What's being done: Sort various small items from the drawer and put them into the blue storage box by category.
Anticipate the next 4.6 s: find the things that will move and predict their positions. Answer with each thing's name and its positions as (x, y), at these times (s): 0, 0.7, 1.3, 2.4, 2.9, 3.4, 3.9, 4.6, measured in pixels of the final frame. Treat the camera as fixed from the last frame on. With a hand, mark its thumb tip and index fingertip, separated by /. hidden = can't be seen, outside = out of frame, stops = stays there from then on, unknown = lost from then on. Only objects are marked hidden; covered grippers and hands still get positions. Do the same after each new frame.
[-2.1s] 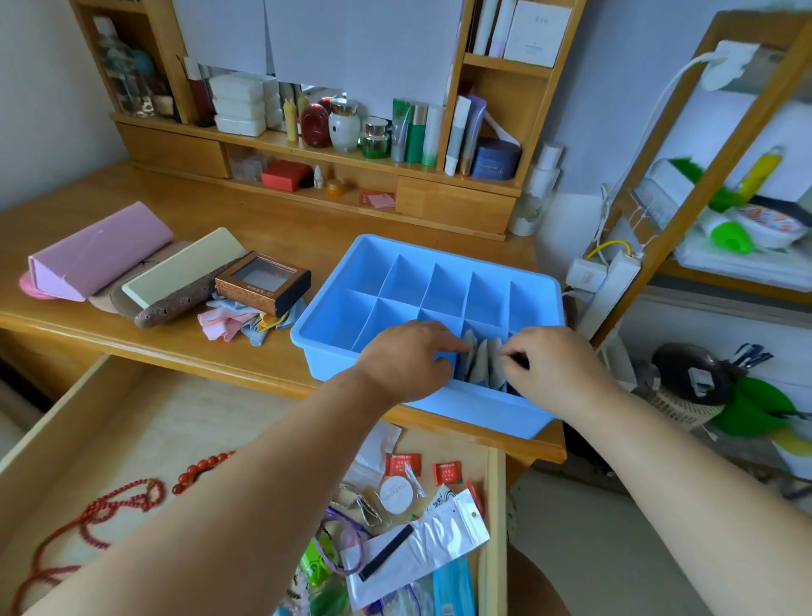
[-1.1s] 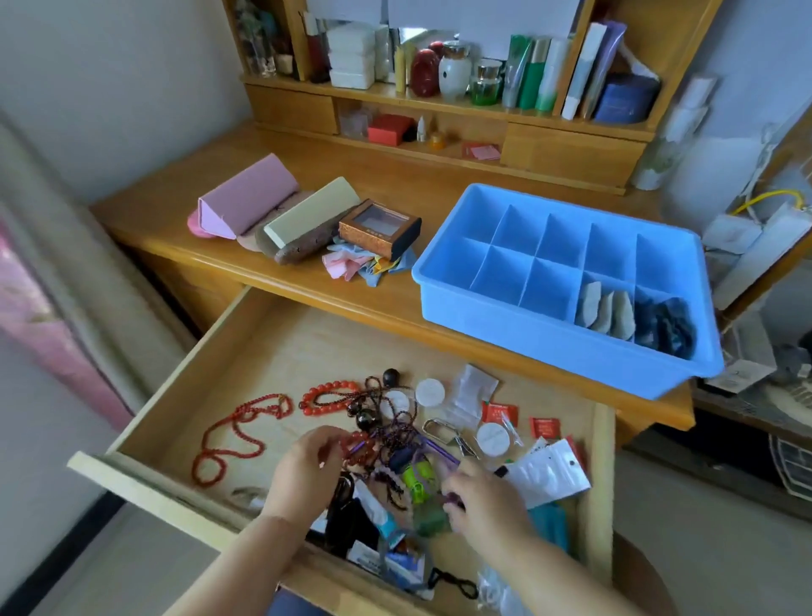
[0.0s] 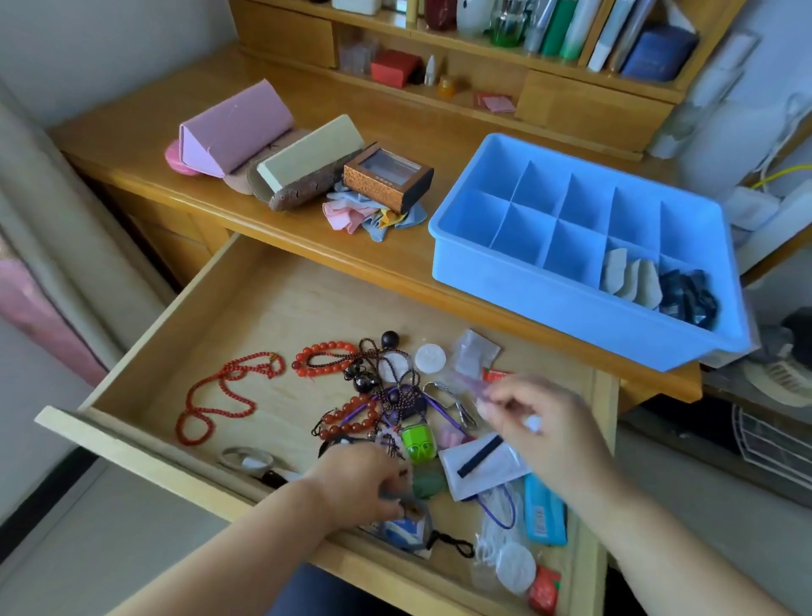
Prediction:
purple hair tie: (467, 385) (463, 397) (622, 188) (551, 263) stops
gray-blue hair tie: (406, 514) (460, 387) (633, 219) hidden hidden hidden hidden hidden
thick dark hair tie: hidden hidden hidden hidden (413, 453) (430, 396) (421, 433) (586, 192)
left hand: (400, 501)/(397, 486) (449, 370)/(441, 387) (382, 397)/(389, 386) (344, 429)/(342, 427) (353, 426)/(355, 421) (336, 428)/(332, 441) (340, 460)/(352, 456) (349, 412)/(357, 411)
right hand: (481, 407)/(484, 414) (472, 363)/(470, 361) (630, 198)/(647, 161) (382, 459)/(386, 428) (412, 453)/(408, 454) (419, 394)/(417, 403) (409, 440)/(401, 450) (578, 201)/(575, 223)

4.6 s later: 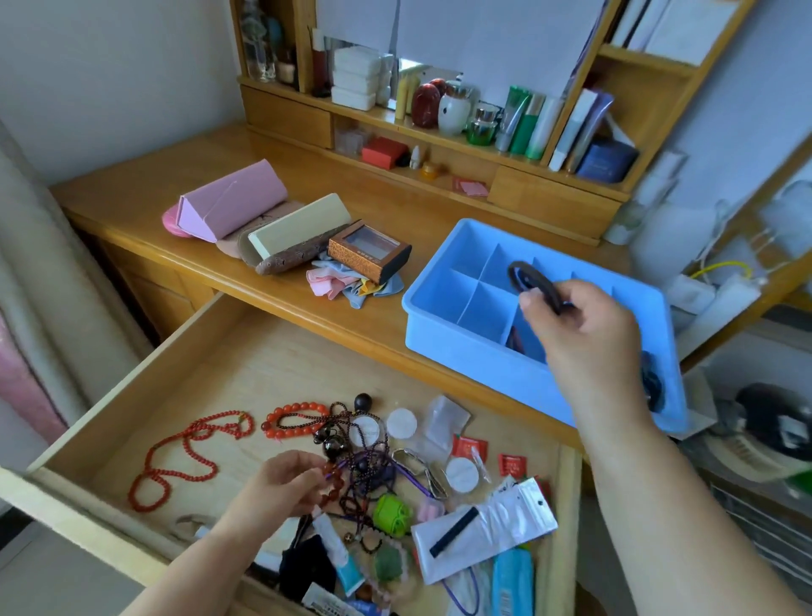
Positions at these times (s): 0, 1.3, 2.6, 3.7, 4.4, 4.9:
thick dark hair tie: (535, 286) (523, 336) hidden hidden hidden hidden
black fabric scrunchie: (306, 568) (314, 560) (519, 332) (525, 339) stops
beige hair tie: (193, 526) (193, 526) hidden (510, 310) (536, 336) (537, 338)
thin black hair clip: hidden hidden (298, 533) (298, 533) (298, 529) (309, 498)
left hand: (316, 477)/(324, 477) (303, 548)/(298, 527) (238, 476)/(261, 471) (285, 461)/(292, 459) (309, 525)/(290, 518) (317, 478)/(315, 476)
right hand: (529, 292)/(528, 310) (391, 494)/(387, 496) (522, 338)/(520, 346) (519, 330)/(514, 324) (526, 330)/(515, 343) (449, 482)/(437, 488)

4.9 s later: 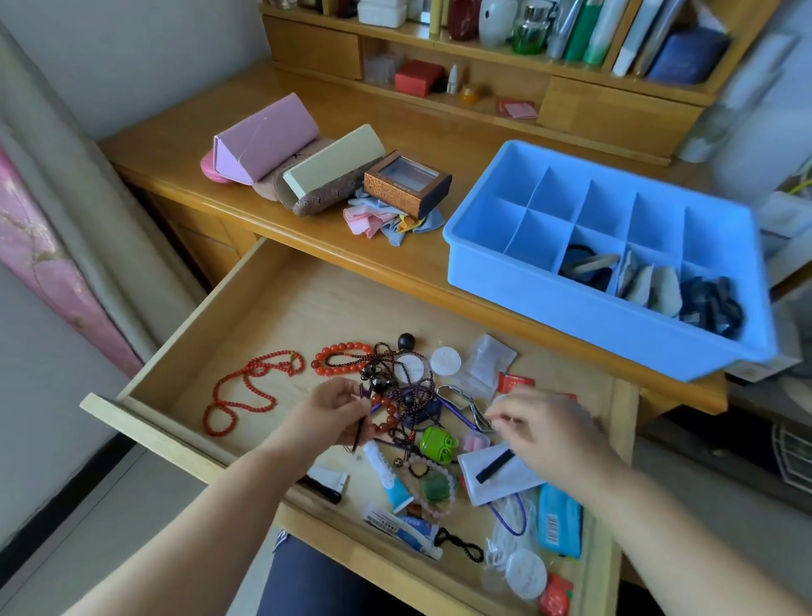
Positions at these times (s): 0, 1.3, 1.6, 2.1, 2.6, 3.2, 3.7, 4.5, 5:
long black hair clip: (496, 465) (531, 353) (614, 202) hidden hidden hidden hidden hidden hidden
thin black hair clip: (359, 425) (532, 341) (607, 198) hidden hidden hidden hidden hidden hidden
black barrette: (320, 489) (320, 489) (320, 489) (320, 489) (321, 490) (340, 404) (466, 534) (470, 508) (468, 376)
knotted black hair tie: (459, 545) (459, 545) (459, 545) (459, 545) (459, 545) (459, 545) (459, 545) (474, 514) (475, 379)
white plastic packet: (507, 470) (507, 470) (507, 470) (507, 470) (507, 470) (545, 486) (553, 473) (545, 474) (545, 474)
left hand: (365, 409)/(363, 407) (526, 345)/(555, 359) (581, 226)/(603, 236) (491, 281)/(531, 268) (303, 471)/(318, 469) (327, 408)/(333, 410) (455, 533)/(458, 517) (456, 513)/(456, 497) (491, 388)/(456, 410)
right hand: (495, 413)/(483, 419) (529, 363)/(522, 375) (607, 356)/(604, 351) (532, 444)/(522, 449) (412, 543)/(399, 523) (483, 479)/(474, 469) (521, 502)/(476, 471) (504, 490)/(502, 499) (544, 412)/(535, 414)

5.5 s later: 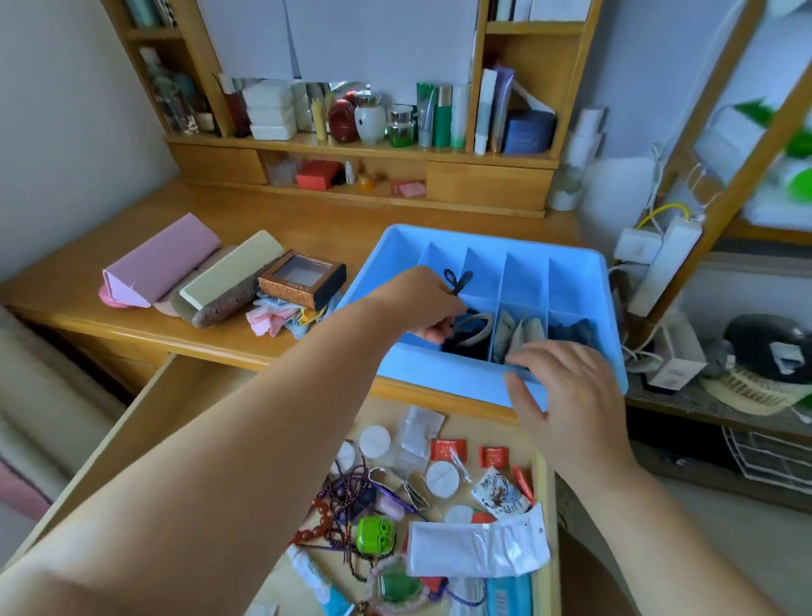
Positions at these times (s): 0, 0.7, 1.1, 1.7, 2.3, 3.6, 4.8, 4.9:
white plastic packet: (477, 546) (477, 546) (477, 546) (477, 546) hidden (435, 481) (425, 330) (420, 325)
small brown hair clip: outside outside outside (397, 564) (444, 321) hidden hidden hidden
left hand: (460, 305)/(455, 318) (388, 571)/(402, 581) outside/(400, 612) (399, 576)/(390, 568) (447, 323)/(453, 319) (432, 476)/(439, 470) (431, 331)/(436, 322) (414, 335)/(423, 317)
right hand: (513, 368)/(514, 360) (505, 371)/(513, 361) (506, 370)/(511, 360) (506, 374)/(512, 364) (510, 377)/(509, 362) (439, 451)/(428, 443) (495, 396)/(495, 375) (468, 439)/(464, 428)

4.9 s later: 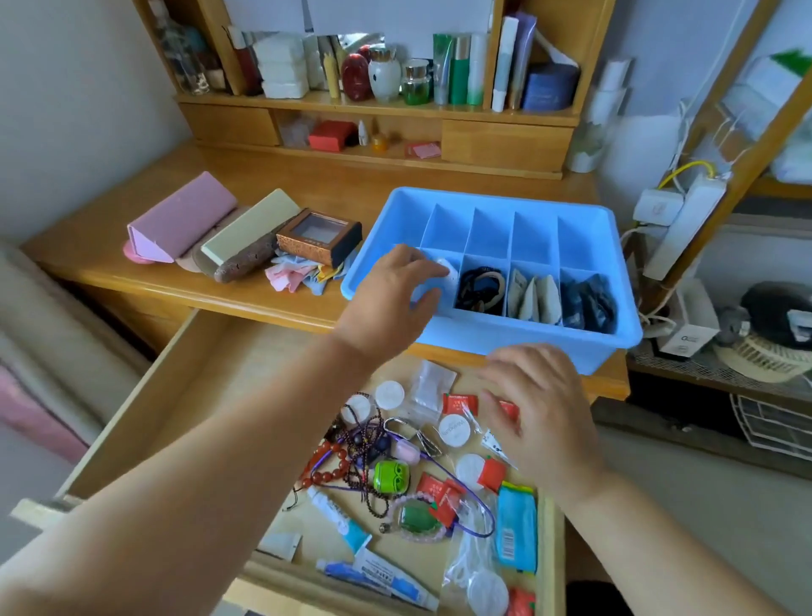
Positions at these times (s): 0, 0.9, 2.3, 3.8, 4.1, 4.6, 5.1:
metal hair clips: (414, 438) (414, 438) (414, 414) (437, 289) stops
small clear plastic bag: (430, 389) (430, 389) (430, 389) (430, 389) (430, 389) (418, 405) (392, 328)
left hand: (433, 286)/(442, 269) (332, 442)/(337, 438) (404, 425)/(410, 396) (343, 429)/(357, 425) (325, 463)/(340, 450) (328, 459)/(340, 439) (381, 329)/(376, 289)
right hand: (484, 384)/(480, 373) (456, 507)/(444, 508) (432, 421)/(428, 416) (453, 497)/(447, 457) (423, 431)/(424, 429) (430, 401)/(430, 377) (446, 331)/(447, 310)

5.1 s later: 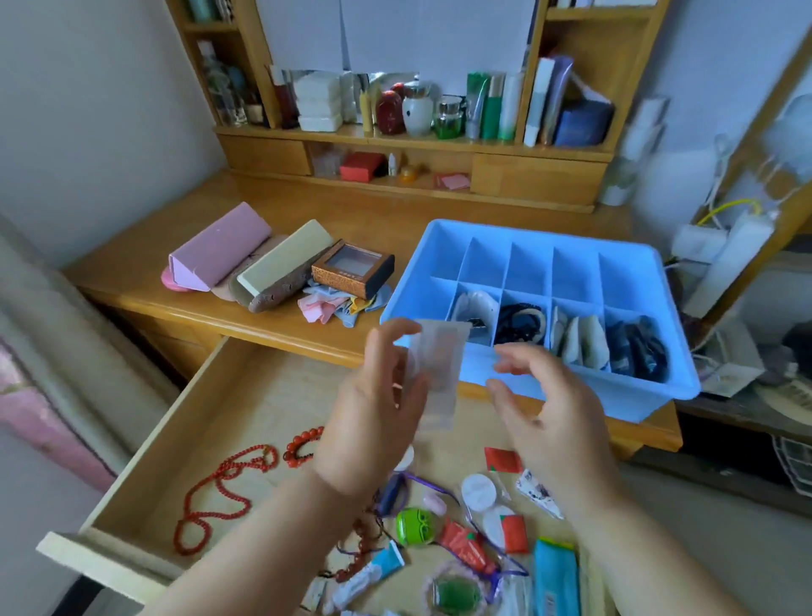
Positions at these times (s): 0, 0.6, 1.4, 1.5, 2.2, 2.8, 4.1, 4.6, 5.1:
small clear plastic bag: (435, 373) (468, 323) stops
wrapped round white pad: (478, 492) (478, 492) (478, 492) (478, 492) (489, 474) (474, 382) (432, 306) (423, 315) (413, 329)
wrapped round white pad: (403, 457) (403, 457) (403, 457) (403, 457) (401, 453) (391, 380) (433, 310) (423, 317) (414, 330)
wrapped round white pad: (381, 446) (381, 446) (381, 446) (381, 446) (381, 446) (381, 446) (381, 446) (390, 447) (402, 420)
left hand: (422, 373)/(421, 334) (457, 323)/(463, 322) (430, 383)/(444, 370) (403, 452)/(416, 448) (400, 446)/(400, 409) (395, 378)/(399, 382) (355, 372)/(363, 361) (381, 450)/(390, 422) (404, 410)/(404, 412)
right hand: (490, 377)/(492, 355) (541, 379)/(545, 362) (518, 441)/(511, 439) (502, 474)/(500, 478) (484, 474)/(497, 479) (481, 384)/(479, 373) (427, 292)/(431, 287) (423, 307)/(413, 307) (410, 378)/(412, 371)

